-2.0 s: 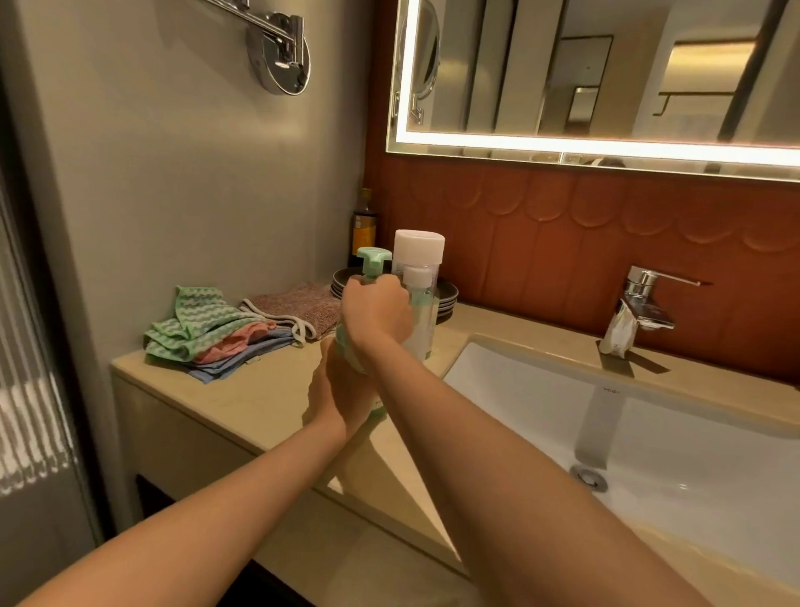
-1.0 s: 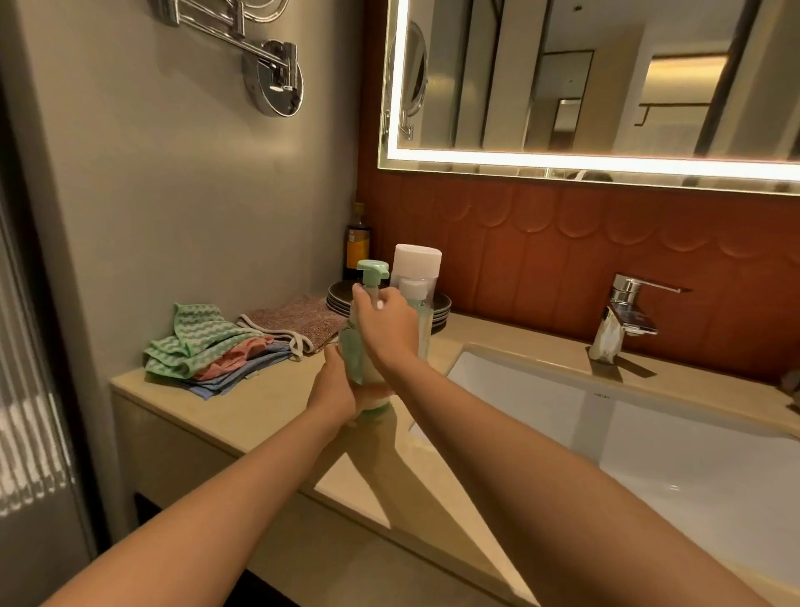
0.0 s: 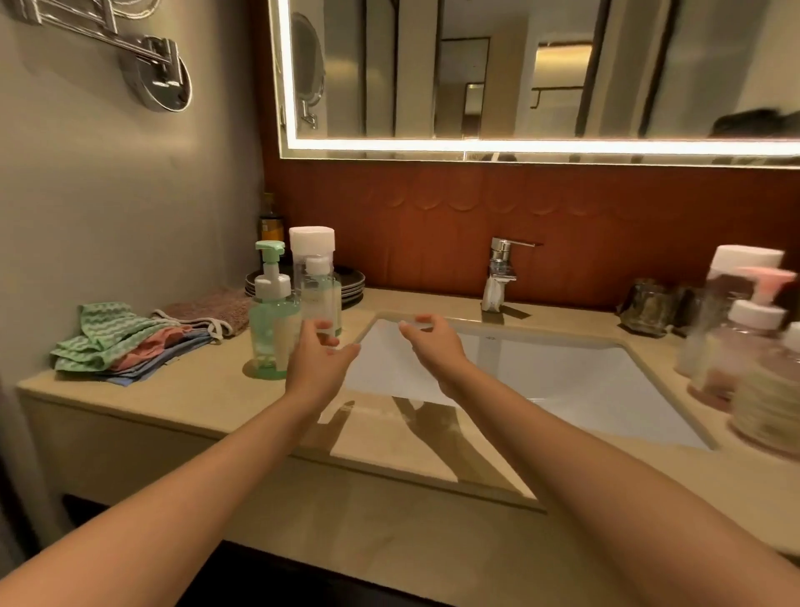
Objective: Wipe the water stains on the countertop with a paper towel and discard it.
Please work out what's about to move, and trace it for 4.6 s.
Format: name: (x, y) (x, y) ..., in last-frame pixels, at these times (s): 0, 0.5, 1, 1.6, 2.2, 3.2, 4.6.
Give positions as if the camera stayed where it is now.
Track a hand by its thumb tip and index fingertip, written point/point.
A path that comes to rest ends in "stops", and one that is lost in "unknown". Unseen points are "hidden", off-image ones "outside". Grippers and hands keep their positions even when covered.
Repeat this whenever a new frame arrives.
white paper towel: hidden hidden hidden outside outside (734, 469) (756, 499)
left hand: (357, 338)/(332, 319) (720, 406)/(687, 371) outside outside outside (686, 468)/(698, 469) (750, 481)/(756, 470)
right hand: (402, 320)/(413, 317) (796, 407)/(781, 405) outside outside outside (788, 417)/(782, 415) (763, 473)/(759, 453)

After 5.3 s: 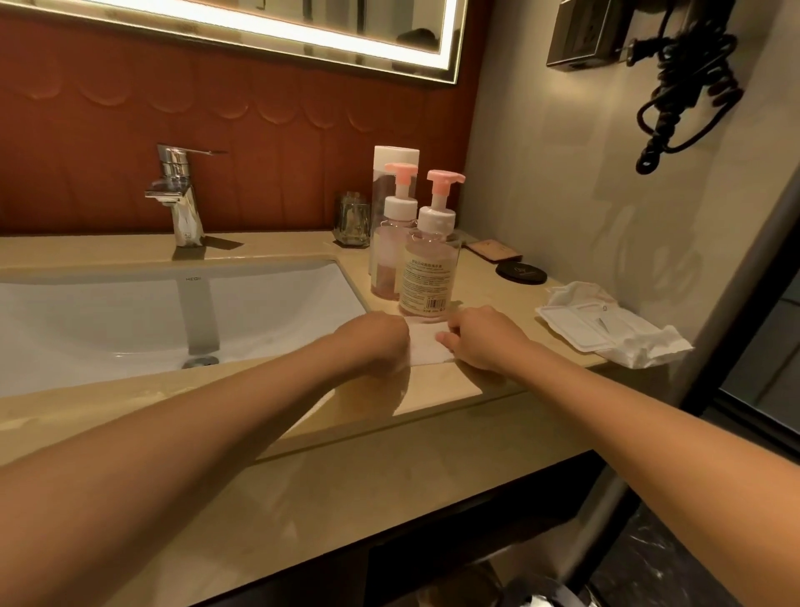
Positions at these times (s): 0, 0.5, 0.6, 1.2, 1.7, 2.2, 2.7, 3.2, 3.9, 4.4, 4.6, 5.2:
white paper towel: (428, 343) (440, 326) (442, 321) (462, 303) (467, 326) (410, 365) (193, 409) outside outside outside outside outside
pink pump bottle with printed label: (430, 260) (443, 255) (445, 252) (453, 241) stops
left hand: (406, 346)/(400, 350) (425, 323)/(417, 324) (428, 317)/(418, 320) (448, 299)/(438, 302) (453, 318)/(457, 311) (388, 360)/(395, 364) (162, 411)/(185, 401) outside outside outside outside outside
right hand: (435, 328)/(448, 331) (447, 315)/(460, 314) (446, 311)/(457, 312) (464, 296)/(470, 286) (486, 327)/(479, 310) (420, 359)/(459, 345) (212, 391)/(276, 348) outside outside outside outside outside

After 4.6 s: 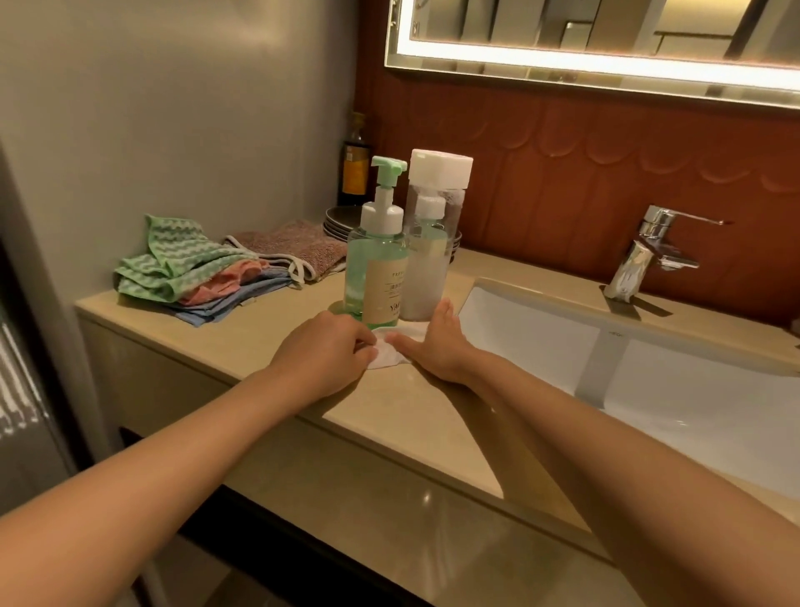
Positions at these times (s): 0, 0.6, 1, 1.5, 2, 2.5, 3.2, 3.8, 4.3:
green soap bottle: (376, 279) (347, 263) (345, 263) (345, 263) (345, 263) (345, 263) (345, 263) (345, 263) hidden
white paper towel: (390, 349) (380, 327) (384, 327) (412, 321) (433, 301) (438, 297) (362, 348) (529, 450) outside
tall clear bottle with white cap: (431, 238) (398, 225) (396, 223) (396, 223) (396, 223) (396, 223) (396, 223) (396, 223) hidden
left hand: (380, 340)/(383, 332) (368, 321)/(360, 332) (377, 329)/(386, 322) (408, 328)/(411, 326) (432, 305)/(431, 300) (432, 302)/(431, 297) (340, 352)/(353, 341) (493, 446)/(499, 422) outside
right hand: (384, 334)/(441, 295) (379, 308)/(415, 283) (386, 306)/(417, 269) (418, 328)/(421, 319) (438, 304)/(432, 282) (443, 297)/(439, 280) (375, 350)/(379, 328) (572, 460)/(558, 452) outside

